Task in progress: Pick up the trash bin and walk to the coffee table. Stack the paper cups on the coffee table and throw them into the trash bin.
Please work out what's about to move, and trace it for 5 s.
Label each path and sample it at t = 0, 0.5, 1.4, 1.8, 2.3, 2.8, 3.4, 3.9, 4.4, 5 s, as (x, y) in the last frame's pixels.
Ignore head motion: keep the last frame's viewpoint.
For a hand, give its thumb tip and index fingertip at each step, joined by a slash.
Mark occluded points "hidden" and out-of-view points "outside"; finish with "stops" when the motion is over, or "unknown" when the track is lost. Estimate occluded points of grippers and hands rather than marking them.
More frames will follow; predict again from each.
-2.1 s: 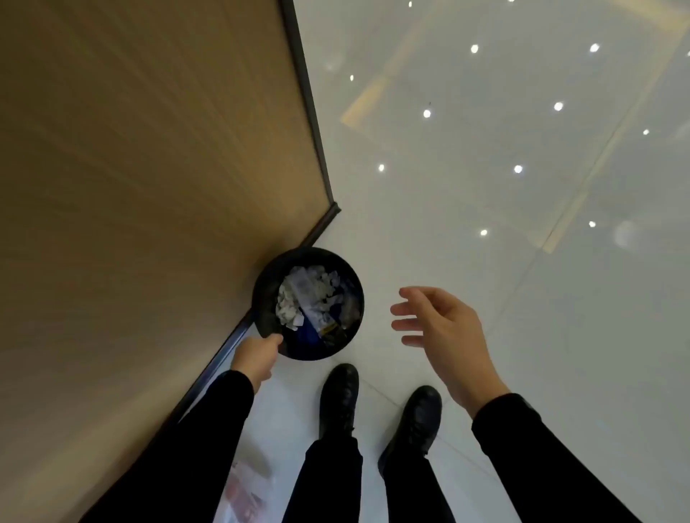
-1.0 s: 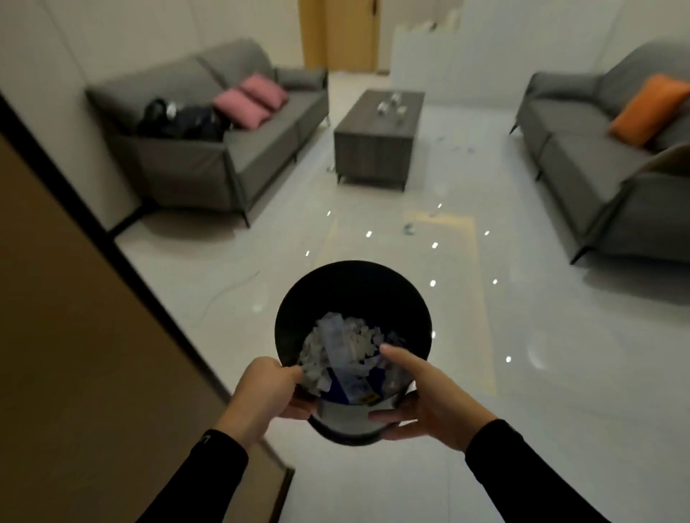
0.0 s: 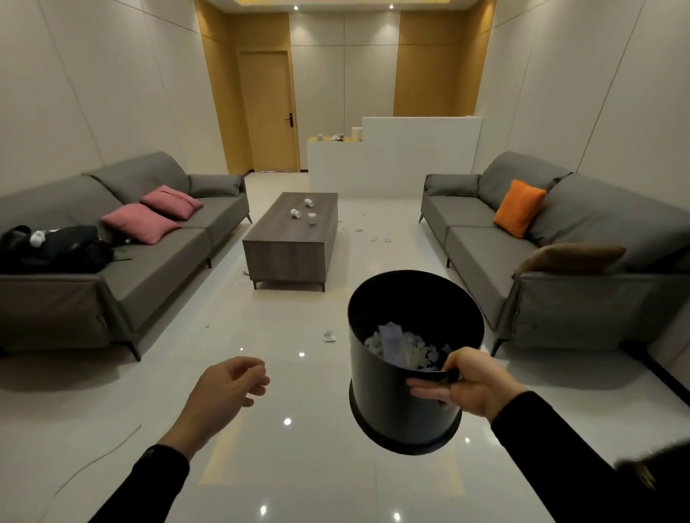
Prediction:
black round trash bin: (413, 359) (421, 279) (410, 202) (393, 194) (379, 176) (361, 170) (349, 181) (351, 210) (353, 237) (352, 240)
left hand: (260, 368)/(267, 369) (300, 261)/(304, 261) (340, 197)/(343, 198) (334, 186)/(337, 186) (337, 165)/(340, 163) (331, 165)/(333, 163) (319, 172)/(320, 171) (328, 192)/(329, 189) (333, 211)/(334, 209) (324, 206)/(326, 204)
right hand: (451, 383)/(443, 359) (437, 279)/(439, 278) (423, 198)/(420, 200) (402, 187)/(401, 189) (388, 169)/(386, 171) (372, 164)/(368, 166) (361, 176)/(358, 178) (362, 202)/(358, 205) (363, 229)/(360, 233) (338, 205)/(335, 204)

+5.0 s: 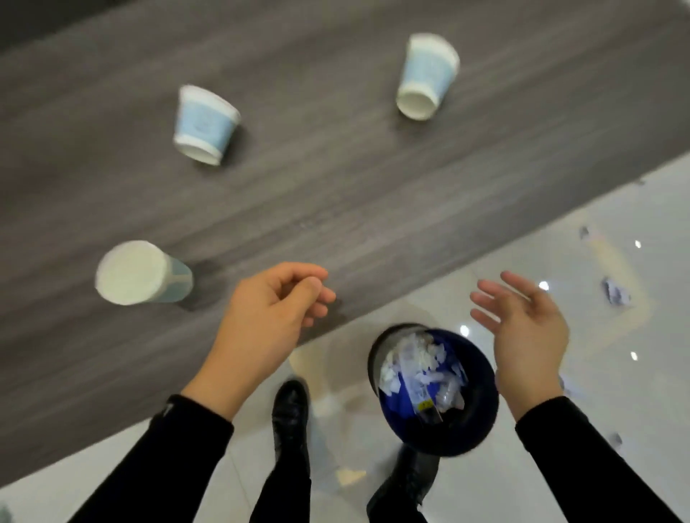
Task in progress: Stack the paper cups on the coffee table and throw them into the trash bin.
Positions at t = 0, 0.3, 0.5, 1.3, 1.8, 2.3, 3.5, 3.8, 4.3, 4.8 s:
blue and white paper cup: (142, 274) (142, 274) (155, 279) (131, 207) (284, 189) (364, 190) (317, 200) (447, 245) (456, 330) (462, 382)
blue and white paper cup: (205, 125) (205, 125) (205, 125) (93, 116) (293, 129) (346, 157) (315, 179) (454, 219) (448, 317) (445, 373)
blue and white paper cup: (427, 75) (427, 75) (427, 75) (427, 75) (427, 75) (423, 81) (340, 115) (492, 173) (508, 386) (430, 366)
left hand: (312, 277)/(328, 276) (123, 239)/(101, 212) (168, 292)/(123, 233) (137, 207)/(87, 142) (301, 170)/(262, 72) (342, 194)/(329, 176) (327, 192)/(313, 162) (488, 247)/(477, 159) (497, 409)/(523, 358) (416, 416)/(422, 401)
right hand: (498, 296)/(497, 275) (332, 162)/(320, 137) (258, 136)/(280, 113) (65, 111)/(79, 90) (281, 149)/(279, 111) (415, 79)/(444, 46) (312, 89)/(350, 38) (483, 168)/(524, 116) (542, 388)/(539, 361) (499, 449)/(493, 436)

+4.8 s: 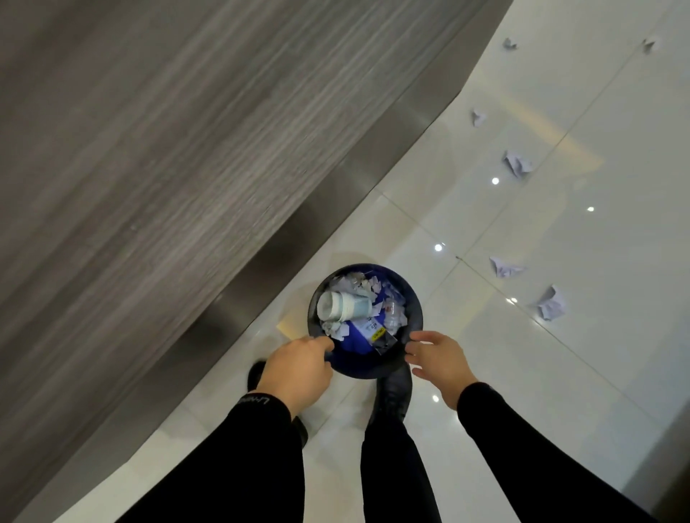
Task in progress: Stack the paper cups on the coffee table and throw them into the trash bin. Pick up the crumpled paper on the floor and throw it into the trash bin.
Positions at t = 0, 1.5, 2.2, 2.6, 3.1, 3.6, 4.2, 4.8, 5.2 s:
crumpled white paper: (506, 269) (506, 269) (518, 260) (519, 198) (478, 157) (480, 152) (487, 129) (476, 140) (478, 96)
crumpled white paper: (551, 304) (551, 304) (544, 305) (581, 234) (586, 139) (535, 171) hidden hidden hidden
crumpled white paper: (517, 164) (517, 164) (517, 164) (517, 164) (517, 164) (514, 161) (503, 111) hidden hidden
small crumpled white paper: (478, 118) (478, 118) (478, 118) (478, 118) (478, 118) (478, 118) (478, 118) (475, 123) (518, 75)
left hand: (324, 356)/(333, 339) (540, 235)/(535, 229) (505, 265)/(507, 265) (512, 200)/(524, 200) (469, 151)/(474, 154) (473, 151)/(468, 159) (486, 127)/(477, 134) (476, 135)/(472, 145) (475, 93)/(471, 94)
right hand: (411, 351)/(408, 341) (639, 284)/(631, 276) (545, 292)/(564, 285) (600, 216)/(588, 209) (593, 115)/(588, 106) (518, 170)/(525, 140) (510, 98)/(505, 95) (478, 117)/(477, 115) (524, 72)/(521, 74)

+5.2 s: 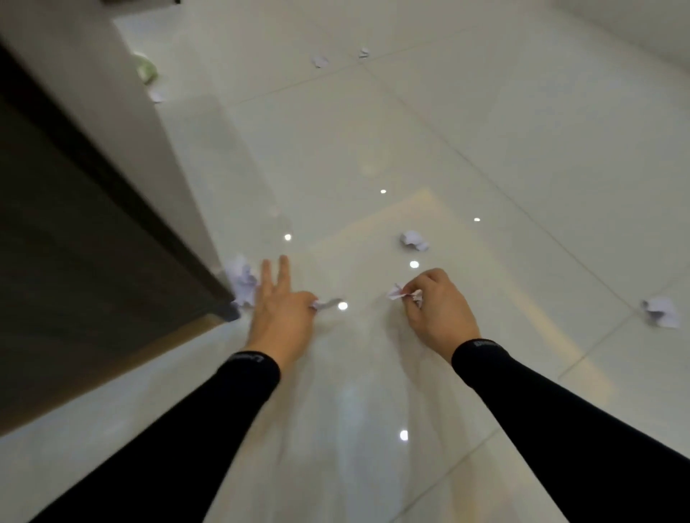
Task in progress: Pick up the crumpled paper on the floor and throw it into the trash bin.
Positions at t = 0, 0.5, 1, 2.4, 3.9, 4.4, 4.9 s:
crumpled white paper: (326, 304) (296, 277) (426, 324) (486, 368) hidden hidden hidden
small crumpled white paper: (402, 292) (421, 259) (421, 277) hidden hidden hidden hidden
crumpled white paper: (241, 281) (255, 260) (383, 285) (440, 313) hidden hidden hidden
small crumpled white paper: (414, 240) (414, 240) (424, 254) hidden hidden hidden hidden
small crumpled white paper: (661, 312) (661, 312) (661, 312) (615, 305) hidden hidden hidden
left hand: (309, 300)/(314, 298) (277, 292)/(278, 297) (392, 340)/(402, 332) (436, 392)/(456, 377) unknown
right hand: (406, 292)/(405, 293) (433, 255)/(425, 257) (445, 277)/(430, 272) (611, 310)/(609, 312) unknown

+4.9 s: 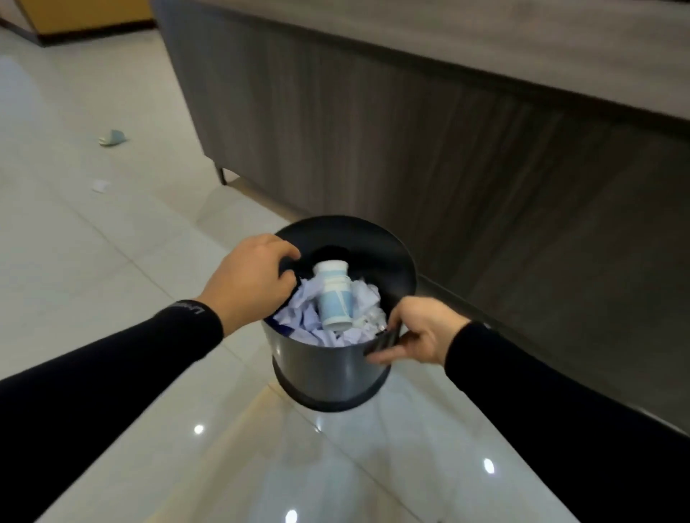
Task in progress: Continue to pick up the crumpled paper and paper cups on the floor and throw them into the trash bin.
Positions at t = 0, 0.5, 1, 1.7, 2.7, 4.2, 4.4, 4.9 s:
black round trash bin: (339, 313) (526, 393) hidden hidden outside outside stops
left hand: (285, 268)/(293, 253) (519, 334)/(531, 333) unknown
right hand: (388, 332)/(381, 317) outside unknown

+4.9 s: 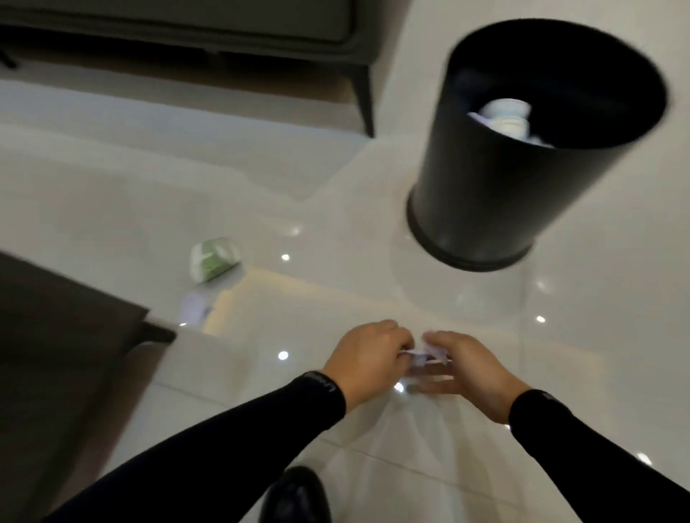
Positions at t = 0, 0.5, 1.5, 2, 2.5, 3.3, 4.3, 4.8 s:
black round trash bin: (523, 146) (523, 146) (523, 146) (523, 146) (523, 146) (581, 87) hidden hidden
small crumpled white paper: (418, 354) (346, 287) (373, 271) hidden hidden hidden hidden hidden
small crumpled white paper: (436, 353) (341, 286) (372, 272) hidden hidden hidden hidden hidden
white paper scrap: (194, 310) (214, 292) (255, 257) outside (551, 68) hidden hidden hidden
green and white paper cup: (215, 260) (215, 260) (242, 239) outside (649, 43) stops
left hand: (412, 348)/(406, 347) (218, 290)/(198, 281) (237, 249)/(243, 250) outside (521, 55)/(524, 40) (519, 51)/(560, 33) unknown
right hand: (418, 339)/(417, 353) (342, 284)/(343, 298) (361, 268)/(364, 274) outside (632, 78)/(641, 89) (644, 172)/(619, 146) unknown

